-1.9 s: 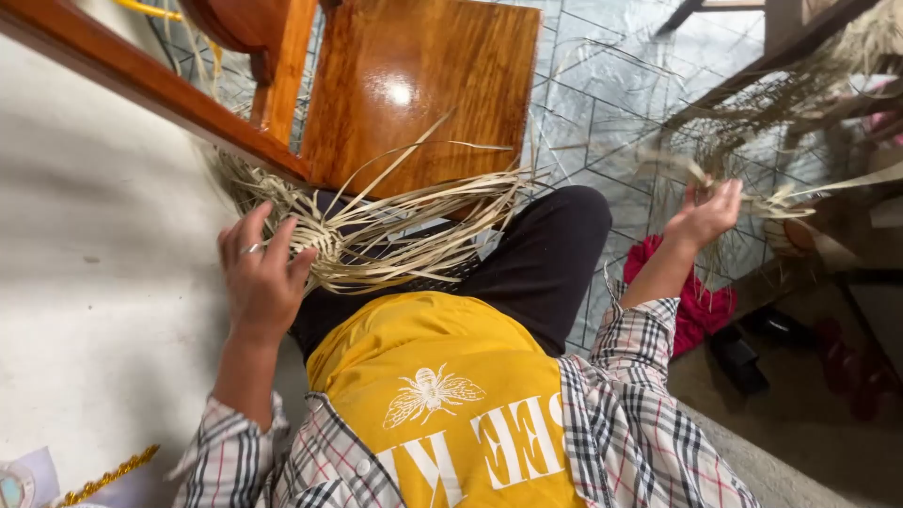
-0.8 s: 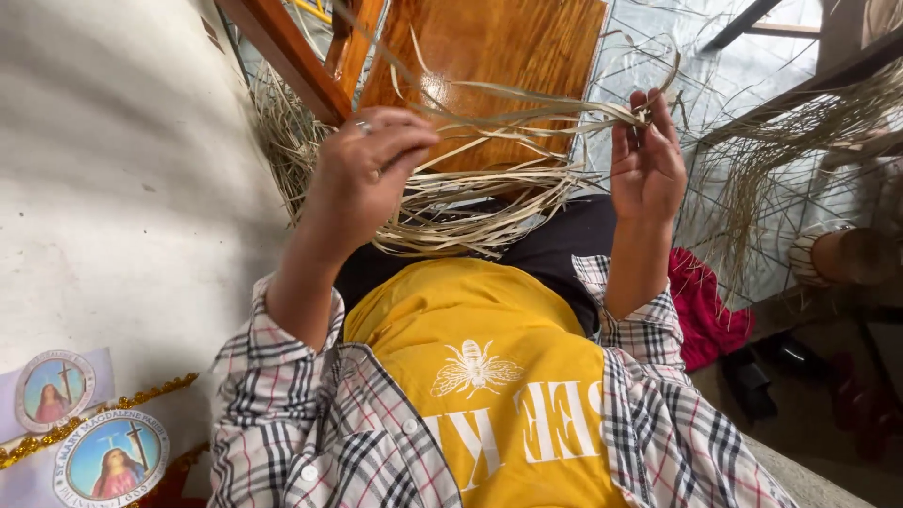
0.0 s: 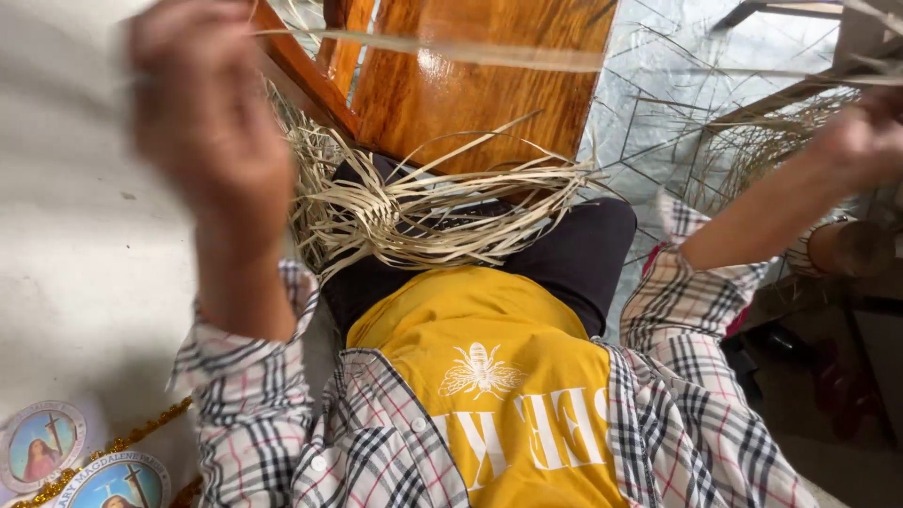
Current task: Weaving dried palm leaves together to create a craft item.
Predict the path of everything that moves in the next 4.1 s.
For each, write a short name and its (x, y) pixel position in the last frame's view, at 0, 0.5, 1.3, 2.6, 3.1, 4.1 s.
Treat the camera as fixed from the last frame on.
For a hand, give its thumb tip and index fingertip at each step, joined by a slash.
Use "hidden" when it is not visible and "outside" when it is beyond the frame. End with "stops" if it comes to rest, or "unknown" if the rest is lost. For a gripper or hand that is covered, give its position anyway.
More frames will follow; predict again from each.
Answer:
partly woven palm leaf piece: (375, 214) (375, 214) (353, 234) (376, 230) stops
tied bundle of palm strips: (868, 85) (478, 84) (499, 134) stops
single palm leaf strip: (451, 51) (334, 161) (342, 213) (369, 249) (359, 295) (287, 242)
left hand: (243, 30)/(256, 25) (274, 184)/(267, 213) (340, 220)/(340, 216) (256, 150)/(262, 136) (276, 146)/(223, 142) (367, 203)/(368, 204)
right hand: outside (479, 75)/(482, 62) (381, 208)/(368, 201) (457, 310)/(446, 305) (482, 299)/(478, 297) (550, 186)/(517, 172)

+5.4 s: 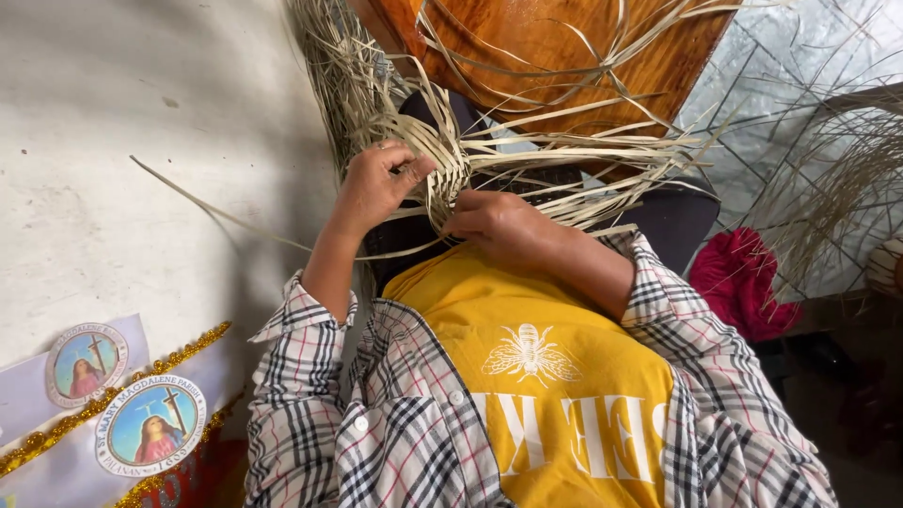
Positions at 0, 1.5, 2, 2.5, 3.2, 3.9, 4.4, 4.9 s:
left hand: (434, 155)/(403, 187) (458, 169)/(410, 197) (451, 184)/(397, 202) (416, 189)/(427, 183) (433, 197)/(428, 190) (429, 191)/(428, 189) (439, 191)/(439, 189) (435, 192)/(439, 189)
right hand: (452, 235)/(453, 237) (458, 180)/(459, 172) (459, 187)/(456, 184) (464, 185)/(463, 185) (462, 187)/(460, 184) (448, 173)/(456, 166) (437, 200)/(455, 193) (439, 220)/(440, 213)

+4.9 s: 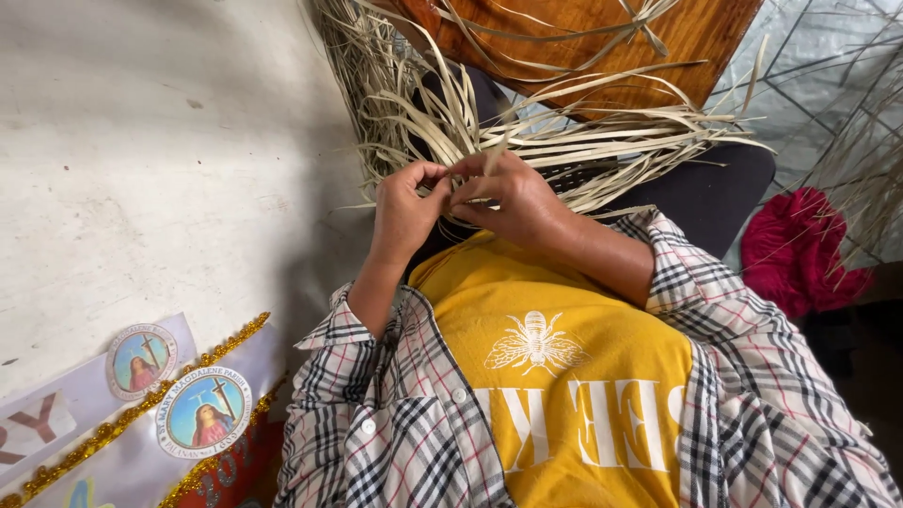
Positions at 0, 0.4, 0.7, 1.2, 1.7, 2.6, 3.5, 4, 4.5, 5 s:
partly woven palm leaf piece: (454, 176) (456, 178) (462, 179) (470, 180) (470, 187) (461, 187) (463, 185) (467, 183) stops
left hand: (446, 180)/(450, 176) (443, 176)/(448, 173) (450, 171)/(456, 166) (464, 183)/(459, 183) (461, 178)/(467, 186) (450, 169)/(454, 181) (455, 168)/(453, 182) (464, 174)/(453, 175) (460, 178)/(456, 173) (463, 189)/(460, 179)
right hand: (451, 209)/(451, 202) (459, 203)/(474, 195) (469, 176)/(465, 195) (478, 140)/(479, 139) (466, 162)/(475, 169) (468, 215)/(464, 202) (472, 185)/(470, 202) (482, 150)/(480, 156) (477, 158)/(483, 141) (466, 166)/(474, 154)

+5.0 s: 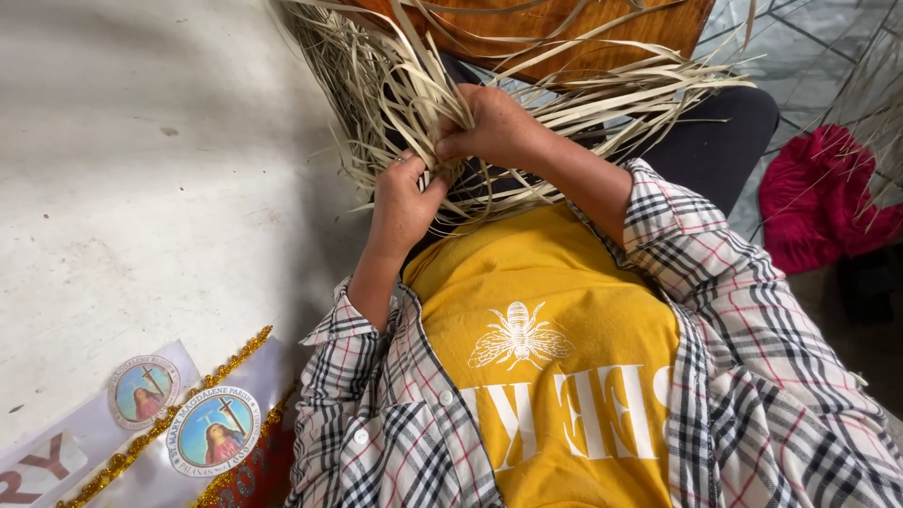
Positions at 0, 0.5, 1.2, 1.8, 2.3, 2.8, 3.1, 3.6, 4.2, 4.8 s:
left hand: (444, 179)/(439, 170) (431, 162)/(428, 177) (439, 165)/(428, 179) (438, 163)/(440, 164) (450, 178)/(443, 172) (444, 175)/(441, 179) (441, 179)/(440, 175) (444, 189)/(444, 172) (438, 155)/(428, 187) (428, 166)/(422, 158)
right hand: (443, 155)/(449, 141) (452, 182)/(462, 175) (445, 188)/(484, 196) (452, 192)/(451, 191) (483, 149)/(494, 137) (459, 156)/(467, 148) (451, 167)/(452, 155) (447, 161)/(453, 154) (455, 210)/(453, 198) (454, 204)/(485, 196)

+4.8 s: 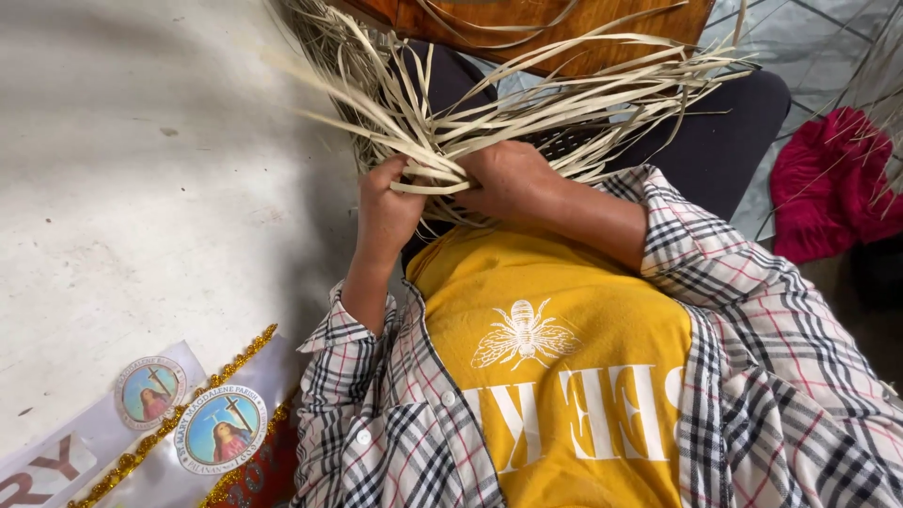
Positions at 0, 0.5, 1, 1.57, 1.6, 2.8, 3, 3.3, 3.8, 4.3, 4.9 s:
left hand: (428, 163)/(422, 155) (429, 181)/(433, 159) (446, 194)/(442, 182) (441, 197)/(439, 182) (440, 197)/(439, 183) (437, 178)/(435, 188) (443, 189)/(438, 188) (442, 187)/(434, 193) (448, 179)/(445, 175) (445, 182)/(444, 182) (443, 187)/(437, 179)
right hand: (455, 201)/(487, 192) (464, 157)/(464, 145) (444, 138)/(445, 117) (443, 164)/(453, 152) (442, 164)/(452, 153) (434, 173)/(439, 147) (429, 172)/(435, 153) (417, 169)/(429, 152) (454, 181)/(471, 164) (447, 177)/(464, 168) (452, 163)/(452, 157)

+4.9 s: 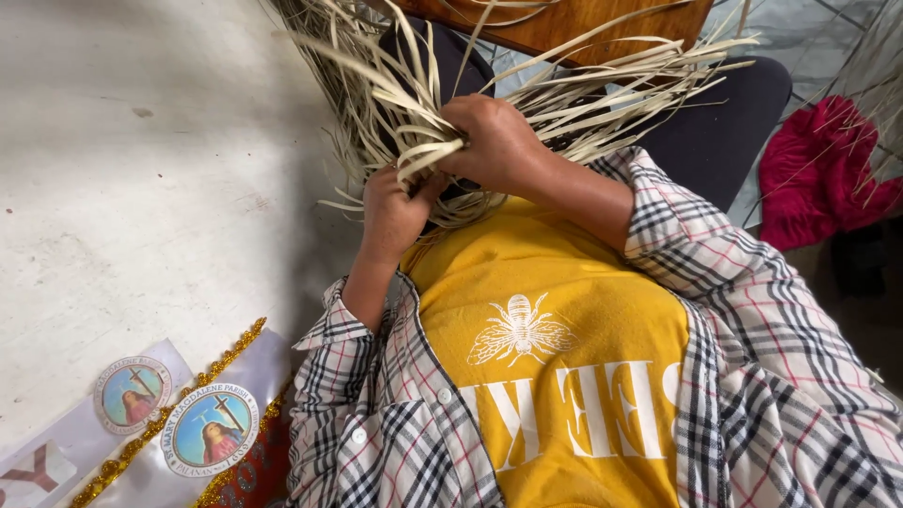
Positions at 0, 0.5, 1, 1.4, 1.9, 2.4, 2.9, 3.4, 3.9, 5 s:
partly woven palm leaf piece: (440, 167) (436, 174) (443, 175) (443, 166) (450, 165) (452, 161) (453, 159) (440, 169) (427, 199) (425, 183)
left hand: (440, 179)/(434, 171) (429, 155)/(420, 171) (425, 164)/(432, 165) (443, 202)/(450, 187) (438, 175)/(436, 161) (435, 159)/(432, 149) (443, 163)/(436, 137) (428, 145)/(430, 118) (177, 158)/(189, 108) (413, 158)/(409, 159)
right hand: (449, 154)/(449, 147) (443, 214)/(445, 193) (463, 182)/(476, 177) (440, 129)/(445, 133) (472, 162)/(472, 146) (472, 158)/(465, 150) (485, 197)/(467, 114) (458, 220)/(470, 204) (470, 224)/(464, 213) (439, 224)/(457, 209)

